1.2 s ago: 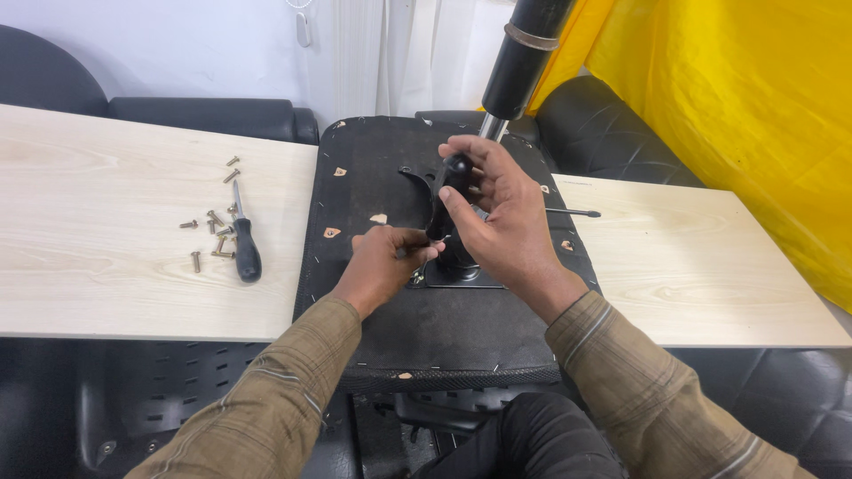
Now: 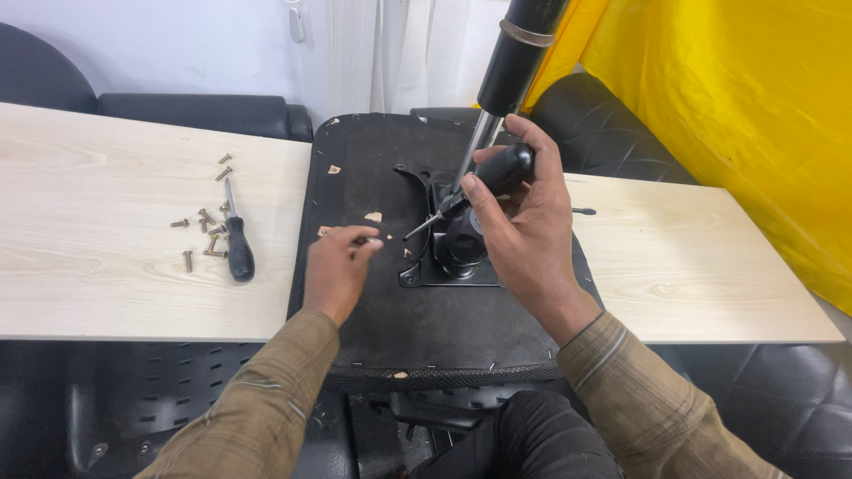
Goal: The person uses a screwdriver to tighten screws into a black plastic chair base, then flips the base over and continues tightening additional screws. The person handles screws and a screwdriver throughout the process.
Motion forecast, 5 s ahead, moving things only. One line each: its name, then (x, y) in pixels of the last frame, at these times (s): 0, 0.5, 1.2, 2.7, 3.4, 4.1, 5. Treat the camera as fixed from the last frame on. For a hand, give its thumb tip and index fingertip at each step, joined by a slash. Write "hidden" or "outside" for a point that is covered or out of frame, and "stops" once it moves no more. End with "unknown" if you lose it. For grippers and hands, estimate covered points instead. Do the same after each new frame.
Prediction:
short black-handled screwdriver: (473, 190) (445, 235) (420, 255) (391, 255) stops
long black-handled screwdriver: (237, 239) (237, 239) (253, 224) (343, 228) (617, 254) (606, 232) (599, 213)
metal screw: (375, 239) (225, 247) stops
left hand: (378, 244)/(374, 237) (216, 244)/(207, 245) (285, 252)/(249, 254) (357, 263)/(369, 287) (503, 302)/(485, 284) (531, 280)/(523, 270) (531, 275)/(522, 273)
right hand: (471, 186)/(506, 127) (448, 222)/(477, 174) (419, 276)/(433, 253) (395, 289)/(402, 225) (584, 260)/(621, 232) (577, 234)/(613, 224) (582, 218)/(600, 212)

